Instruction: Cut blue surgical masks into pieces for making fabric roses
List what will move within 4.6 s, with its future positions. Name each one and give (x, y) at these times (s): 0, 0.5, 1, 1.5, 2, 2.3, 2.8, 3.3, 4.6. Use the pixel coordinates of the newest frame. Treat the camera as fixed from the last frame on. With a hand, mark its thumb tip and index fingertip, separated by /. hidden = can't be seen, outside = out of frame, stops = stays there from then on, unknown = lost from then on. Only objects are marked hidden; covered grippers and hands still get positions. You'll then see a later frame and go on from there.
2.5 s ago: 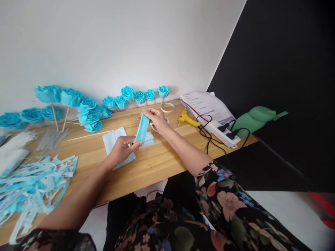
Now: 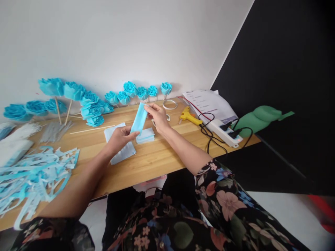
blue surgical mask fabric piece: (139, 119) (135, 116) (138, 119) (140, 123) (134, 131) (118, 116) (117, 116) (121, 124) (131, 126)
left hand: (141, 132)/(135, 137) (134, 128)/(128, 134) (139, 130)/(131, 136) (143, 135)/(135, 139) (135, 127)/(134, 128) (118, 116)/(119, 117) (113, 113)/(115, 116) (114, 114)/(115, 120) (134, 126)/(132, 127)
right hand: (143, 105)/(144, 109) (142, 105)/(143, 108) (137, 112)/(138, 114) (142, 106)/(141, 109) (127, 121)/(125, 116) (126, 129)/(125, 107) (129, 128)/(125, 117) (126, 129)/(132, 130) (135, 113)/(134, 113)

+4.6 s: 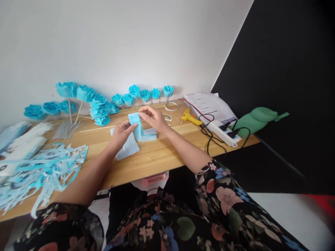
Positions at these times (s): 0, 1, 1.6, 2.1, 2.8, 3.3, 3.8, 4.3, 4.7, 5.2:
blue surgical mask fabric piece: (136, 125) (116, 115) (123, 117) (132, 117) (134, 115) (132, 116) (135, 117) (134, 122) (133, 121) (136, 121)
white-handled scissors: (165, 119) (155, 116) (166, 122) stops
left hand: (139, 125)/(137, 127) (118, 112)/(118, 114) (127, 119)/(126, 114) (134, 123)/(134, 122) (125, 117)/(125, 122) (120, 118)/(120, 117) (123, 120)/(124, 121) (134, 123)/(136, 123) (134, 122)/(136, 127) (139, 125)/(139, 125)
right hand: (141, 114)/(140, 114) (151, 118)/(149, 115) (163, 122)/(166, 117) (126, 105)/(130, 108) (144, 110)/(145, 111) (147, 114)/(144, 115) (146, 112)/(142, 109) (140, 116)/(138, 118) (135, 120)/(133, 116) (138, 117)/(142, 122)

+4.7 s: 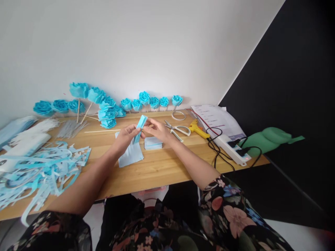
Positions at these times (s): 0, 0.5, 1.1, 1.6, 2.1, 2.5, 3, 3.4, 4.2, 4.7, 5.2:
blue surgical mask fabric piece: (140, 127) (144, 127) (134, 123) (134, 124) (133, 125) (132, 124) (133, 123) (131, 121) (147, 136) (135, 125) (136, 123)
white-handled scissors: (175, 130) (175, 130) (175, 130) (175, 130) (175, 130) (175, 130) (175, 130) (175, 130) (175, 130) (176, 132) (182, 127)
left hand: (142, 128)/(142, 134) (146, 132)/(145, 132) (140, 127)/(138, 125) (140, 126)/(138, 127) (130, 119)/(128, 124) (123, 115)/(124, 120) (135, 122)/(135, 124) (132, 119)/(133, 123) (151, 138)/(147, 142) (140, 127)/(139, 129) (137, 124)/(136, 127)
right hand: (143, 127)/(141, 122) (146, 124)/(149, 129) (138, 134)/(139, 118) (142, 133)/(140, 118) (141, 133)/(140, 132) (142, 129)/(145, 133) (143, 128)/(145, 132) (141, 132)/(143, 134) (153, 116)/(150, 121) (175, 130)/(177, 129) (175, 132)/(176, 122)

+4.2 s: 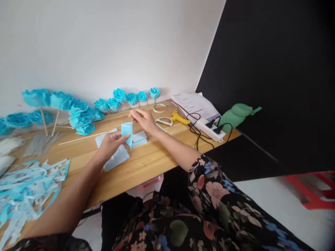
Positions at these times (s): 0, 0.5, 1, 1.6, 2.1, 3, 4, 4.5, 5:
blue surgical mask fabric piece: (127, 134) (113, 125) (113, 123) (95, 122) (83, 122) (89, 123) (94, 119) (100, 115) (83, 116)
white-handled scissors: (161, 122) (156, 123) (161, 117) (138, 137) (128, 135) (125, 141) (123, 137) (122, 134) (124, 134)
left hand: (132, 135)/(130, 140) (118, 127)/(119, 128) (115, 124)/(115, 127) (99, 118)/(99, 126) (86, 115)/(88, 127) (88, 116)/(93, 128) (95, 118)/(99, 118) (98, 118)/(98, 110) (96, 119)/(89, 115)
right hand: (130, 112)/(129, 119) (157, 123)/(159, 121) (157, 124)/(157, 114) (130, 131)/(125, 140) (119, 129)/(115, 140) (119, 136)/(114, 147) (119, 134)/(113, 141) (118, 132)/(115, 137) (121, 137)/(120, 131)

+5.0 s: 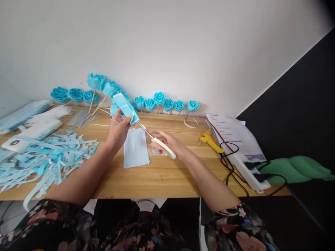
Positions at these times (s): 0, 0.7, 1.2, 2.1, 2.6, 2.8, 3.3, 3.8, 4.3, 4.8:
blue surgical mask fabric piece: (126, 109) (157, 132) (151, 135) (151, 133) (152, 136) (150, 135) (149, 135) stops
white-handled scissors: (154, 139) (186, 135) stops
left hand: (135, 116)/(130, 110) (156, 137)/(160, 125) (155, 133)/(153, 130) (153, 129)/(153, 131) (150, 133)/(149, 135) (147, 133)/(146, 137) (147, 133)/(146, 136) (143, 123)/(150, 121) (151, 131)/(147, 116) (150, 129)/(147, 117)
right hand: (151, 142)/(150, 134) (163, 127)/(162, 135) (158, 132)/(163, 140) (157, 132)/(159, 134) (161, 131)/(157, 132) (162, 130)/(155, 127) (154, 135)/(151, 127) (155, 137)/(152, 127) (154, 138)/(152, 130) (155, 137)/(155, 134)

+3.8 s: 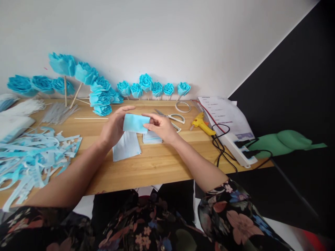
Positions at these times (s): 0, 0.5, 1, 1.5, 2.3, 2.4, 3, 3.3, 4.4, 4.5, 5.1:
blue surgical mask fabric piece: (137, 123) (137, 123) (136, 123) (139, 125) (145, 126) (145, 126) (144, 126) (138, 121) (141, 121) (141, 121) (141, 118)
left hand: (128, 111)/(136, 109) (138, 120)/(133, 103) (136, 117)/(132, 105) (139, 121)/(138, 110) (145, 132)/(149, 117) (147, 133)/(151, 118) (146, 130)/(144, 129) (137, 117)/(135, 111) (140, 119)/(134, 121) (140, 120)/(134, 121) (132, 113)/(128, 116)
right hand: (143, 125)/(140, 115) (142, 127)/(141, 118) (143, 126)/(144, 123) (147, 120)/(144, 111) (150, 113)/(148, 115) (149, 113)/(149, 116) (149, 115)/(147, 112) (145, 119)/(143, 116) (153, 113)/(153, 117) (153, 113)/(154, 118) (154, 112)/(158, 119)

